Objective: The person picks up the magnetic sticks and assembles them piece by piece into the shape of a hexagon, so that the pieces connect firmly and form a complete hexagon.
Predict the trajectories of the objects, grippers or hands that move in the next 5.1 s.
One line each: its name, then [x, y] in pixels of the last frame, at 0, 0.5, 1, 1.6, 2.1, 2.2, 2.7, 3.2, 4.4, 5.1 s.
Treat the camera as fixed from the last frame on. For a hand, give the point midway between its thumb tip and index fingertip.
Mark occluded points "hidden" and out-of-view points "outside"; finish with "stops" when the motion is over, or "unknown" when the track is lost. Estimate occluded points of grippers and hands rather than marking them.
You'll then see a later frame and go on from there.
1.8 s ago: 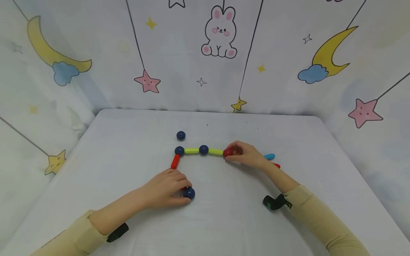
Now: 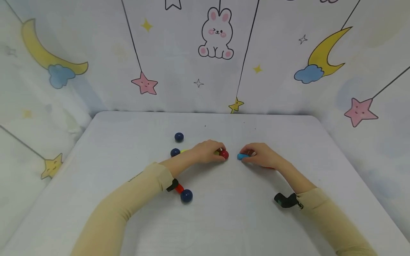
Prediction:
magnetic stick and ball chain: [186, 158] [185, 158] [176, 158] [166, 159] stops
light blue magnetic stick: [244, 156] [234, 157] [226, 157] [216, 159] [213, 159] [212, 160] [213, 160] [213, 158] [216, 157] [216, 157]
dark blue magnetic ball: [179, 137] [179, 137] [179, 137] [179, 137] [179, 137] [178, 138] [210, 144] [225, 158] stops
red magnetic stick: [272, 165] [272, 165] [272, 165] [272, 165] [272, 165] [272, 165] [272, 165] [272, 165] [272, 165] [245, 162]
left hand: [226, 156] [225, 156] [222, 159] [213, 160] [209, 160] [209, 160] [210, 160] [210, 159] [225, 159] [224, 159]
right hand: [244, 158] [233, 158] [228, 158] [210, 142] [181, 136] [180, 138] [210, 145] [225, 158] [254, 157] [243, 163]

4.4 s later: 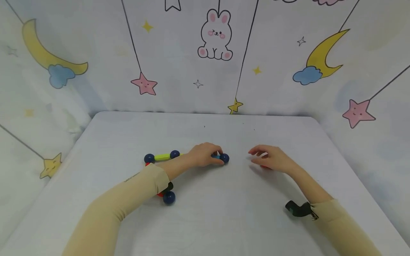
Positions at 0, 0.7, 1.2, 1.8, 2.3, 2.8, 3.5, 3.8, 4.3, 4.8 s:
magnetic stick and ball chain: [163, 160] [163, 160] [163, 160] [162, 159] [162, 159] [162, 161] [168, 167] [168, 168] [173, 169] [180, 170]
dark blue magnetic ball: [224, 159] [224, 158] [225, 159] [224, 159] [224, 159] [224, 159] [224, 160] [224, 160] [224, 164] [228, 171]
red magnetic stick: [265, 166] [243, 162] [236, 161] [236, 161] [235, 160] [234, 160] [228, 172] [227, 171] [223, 175] [221, 178]
left hand: [224, 160] [223, 160] [223, 160] [215, 165] [182, 199] [183, 199] [205, 201] [200, 201] [209, 198] [214, 194]
right hand: [252, 158] [242, 164] [235, 163] [234, 163] [234, 163] [228, 161] [226, 158] [229, 166] [225, 175] [225, 179]

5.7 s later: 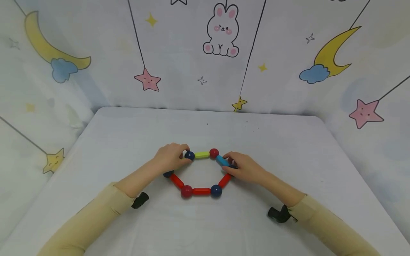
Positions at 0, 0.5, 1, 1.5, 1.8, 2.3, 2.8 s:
magnetic stick and ball chain: [186, 169] [193, 164] [193, 164] [199, 162] [200, 161] [201, 159] [201, 157]
light blue magnetic stick: [222, 161] [226, 157] [226, 157] [230, 154] [230, 153] [230, 151] [230, 149]
dark blue magnetic ball: [233, 168] [236, 165] [235, 165] [237, 161] [237, 160] [238, 158] [237, 156]
red magnetic stick: [225, 181] [229, 176] [229, 176] [232, 175] [232, 173] [232, 171] [232, 168]
left hand: [191, 158] [195, 149] [183, 160] [192, 160] [194, 158] [196, 155] [196, 153]
right hand: [224, 165] [227, 160] [231, 161] [232, 159] [232, 157] [232, 156] [232, 153]

